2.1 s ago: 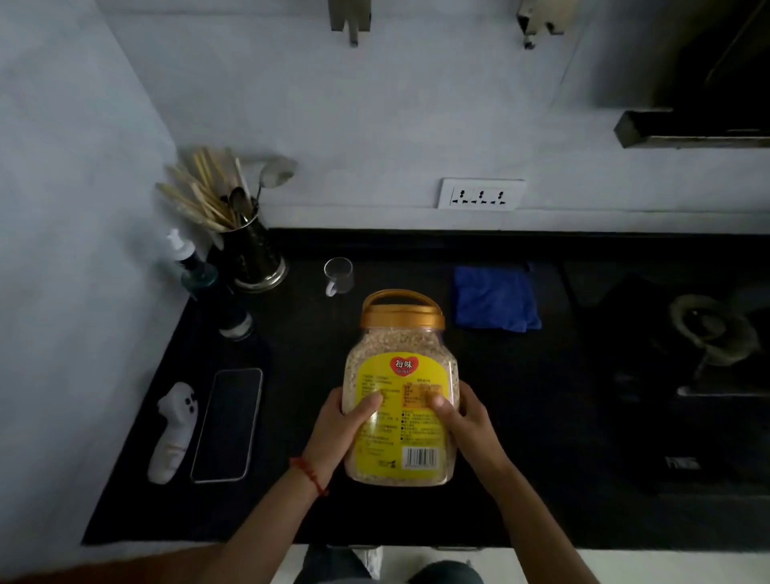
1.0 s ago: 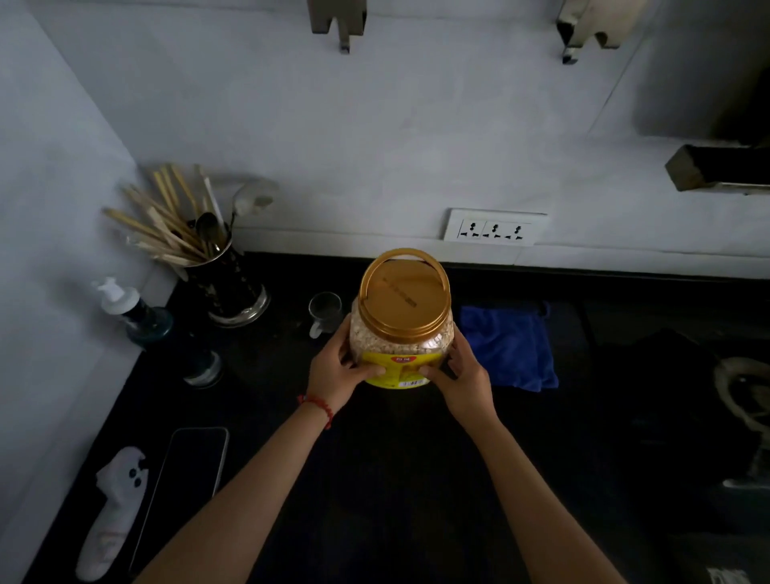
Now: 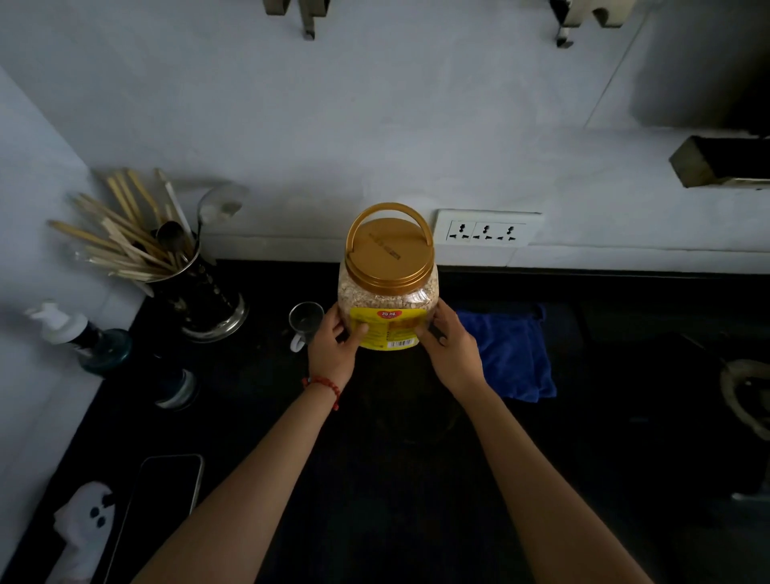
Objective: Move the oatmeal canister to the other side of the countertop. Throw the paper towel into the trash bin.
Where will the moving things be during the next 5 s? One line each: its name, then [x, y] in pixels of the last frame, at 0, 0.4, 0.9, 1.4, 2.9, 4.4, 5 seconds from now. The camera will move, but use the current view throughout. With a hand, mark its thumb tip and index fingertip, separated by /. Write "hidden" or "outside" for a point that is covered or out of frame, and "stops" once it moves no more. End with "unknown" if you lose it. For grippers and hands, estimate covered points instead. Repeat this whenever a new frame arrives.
left hand: [369, 322]/[346, 299] [386, 405]/[387, 393] [555, 571]/[555, 557] outside outside outside outside
right hand: [417, 326]/[426, 294] [501, 423]/[512, 399] outside outside unknown

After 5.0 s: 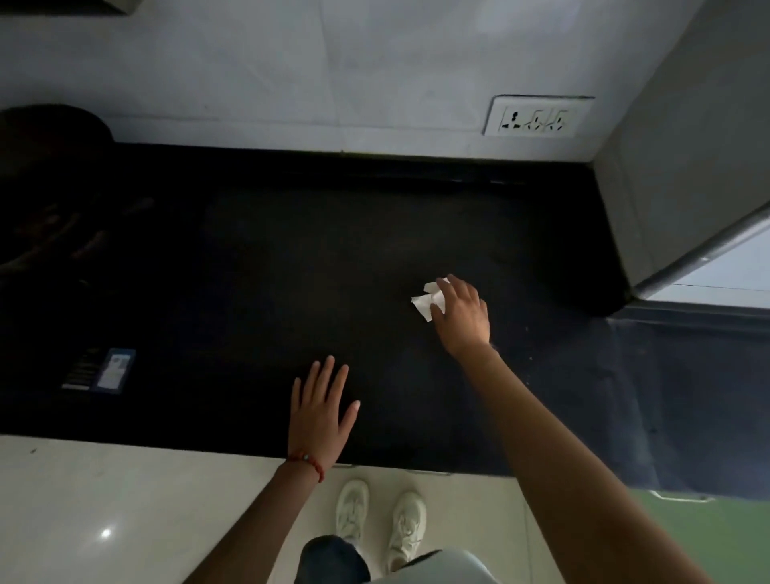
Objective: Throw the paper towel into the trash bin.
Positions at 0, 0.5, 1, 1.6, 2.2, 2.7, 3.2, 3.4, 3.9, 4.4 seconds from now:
crumpled white paper towel: [431, 300] [415, 337] [507, 493] outside outside outside outside hidden outside outside
left hand: [354, 388]/[341, 377] [352, 390]/[341, 383] [365, 430]/[365, 396] outside outside outside unknown
right hand: [437, 304]/[439, 277] [424, 337]/[428, 322] [496, 513]/[514, 506] outside outside unknown

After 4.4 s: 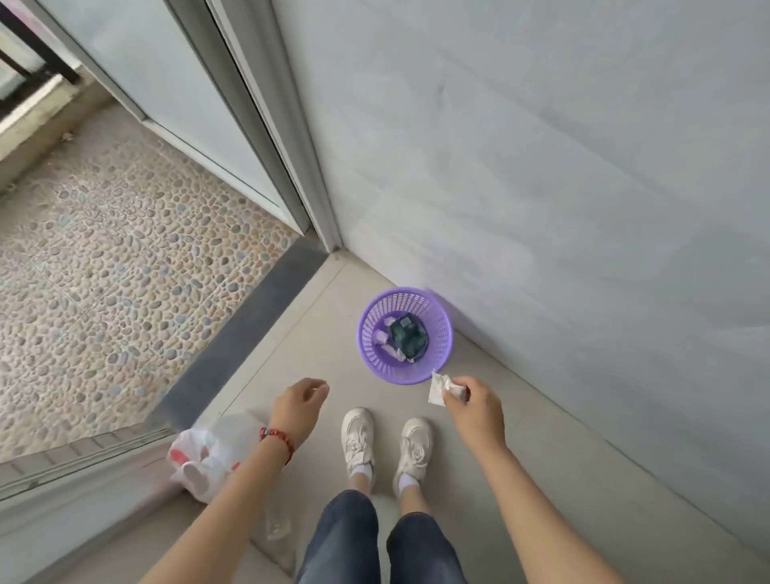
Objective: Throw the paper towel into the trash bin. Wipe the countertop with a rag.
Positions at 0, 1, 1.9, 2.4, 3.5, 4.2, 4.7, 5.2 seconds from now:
crumpled white paper towel: [444, 389] [408, 335] [408, 335] hidden hidden hidden hidden hidden
left hand: [323, 385]/[328, 385] [331, 374]/[336, 375] [570, 553]/[566, 573] outside outside outside unknown
right hand: [446, 393]/[450, 388] [465, 379]/[481, 365] outside outside outside outside unknown

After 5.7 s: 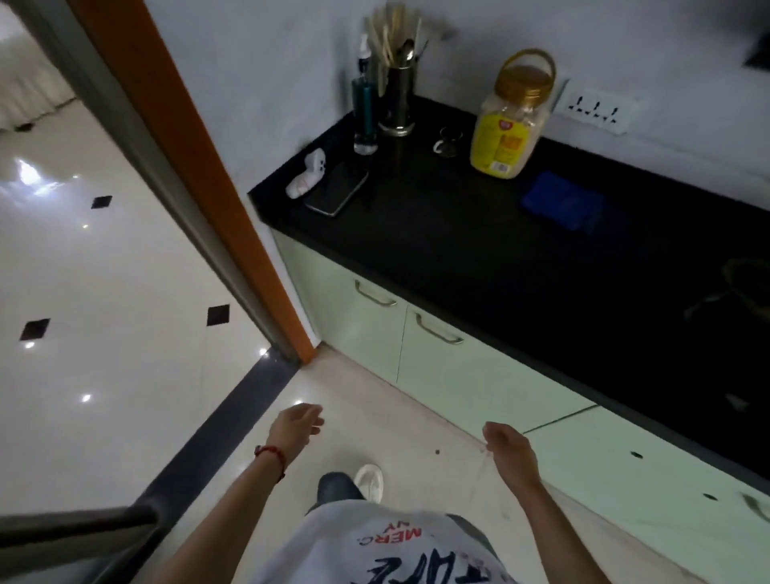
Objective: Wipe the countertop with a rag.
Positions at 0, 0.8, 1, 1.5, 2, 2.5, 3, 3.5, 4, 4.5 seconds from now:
blue rag: [565, 202] [565, 202] [565, 202] [565, 202] [559, 225] [568, 302] outside outside outside outside
left hand: [320, 406]/[324, 413] [472, 252]/[470, 246] [482, 247]/[477, 227] [480, 250]/[471, 236] [480, 248]/[472, 234] [496, 266]/[495, 266] [592, 434]/[584, 435] outside outside outside
right hand: [485, 427]/[479, 429] [582, 278]/[581, 275] [572, 247]/[580, 242] [544, 213]/[556, 194] [550, 228]/[556, 219] [572, 303]/[575, 309] outside outside outside outside

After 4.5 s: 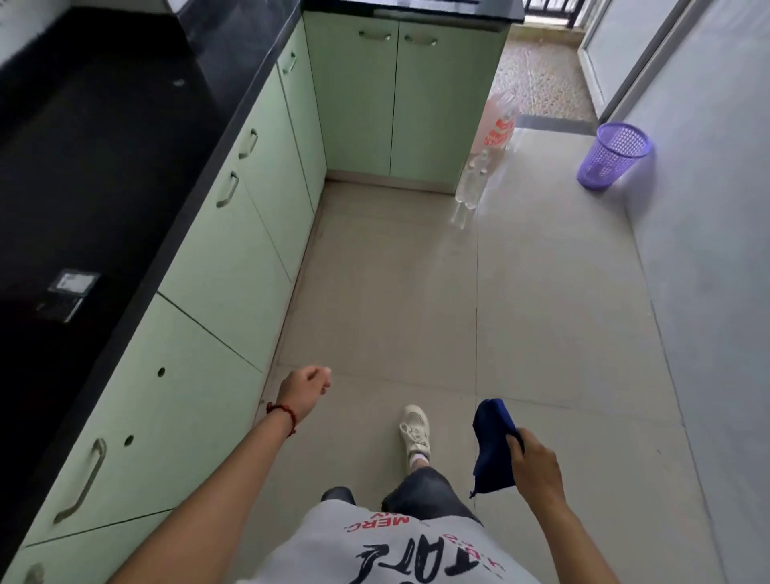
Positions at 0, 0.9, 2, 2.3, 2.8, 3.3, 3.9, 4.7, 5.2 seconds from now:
blue rag: [494, 446] [380, 193] [231, 50] [233, 60] [200, 74] [198, 78] [187, 62] [210, 72] [213, 84]
left hand: [328, 371]/[333, 383] [275, 235]/[285, 246] [195, 114]/[177, 116] [190, 109]/[181, 123] [197, 121]/[179, 122] [198, 122]/[178, 120] [197, 121]/[178, 120] [196, 120]/[179, 122] [204, 123]/[189, 137]
right hand: [514, 437]/[508, 439] [386, 177]/[385, 187] [227, 42]/[244, 66] [214, 66]/[211, 61] [190, 82]/[174, 75] [194, 86]/[175, 83] [168, 69]/[162, 57] [196, 65]/[190, 64] [209, 65]/[209, 57]

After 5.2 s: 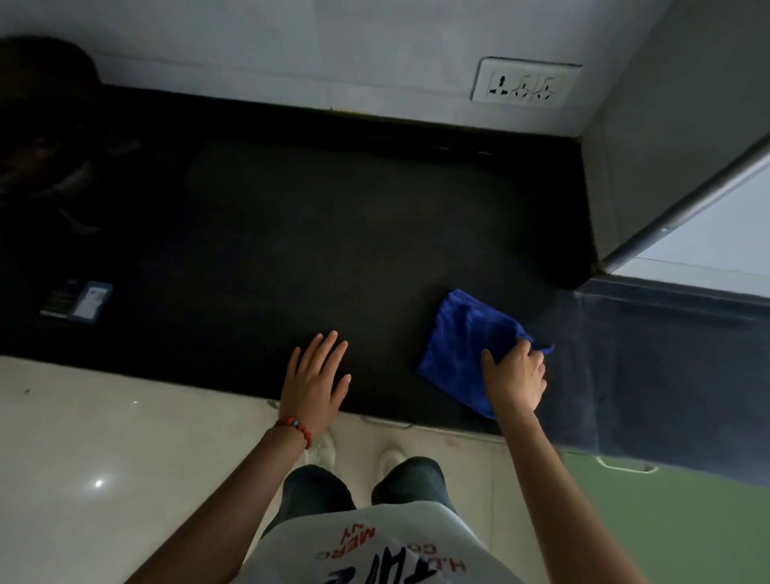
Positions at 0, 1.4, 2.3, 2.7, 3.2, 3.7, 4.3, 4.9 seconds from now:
blue rag: [478, 352] outside outside outside outside outside outside outside
left hand: [346, 375]/[342, 349] outside outside outside outside outside outside outside
right hand: [487, 351]/[520, 342] outside outside outside outside outside outside outside

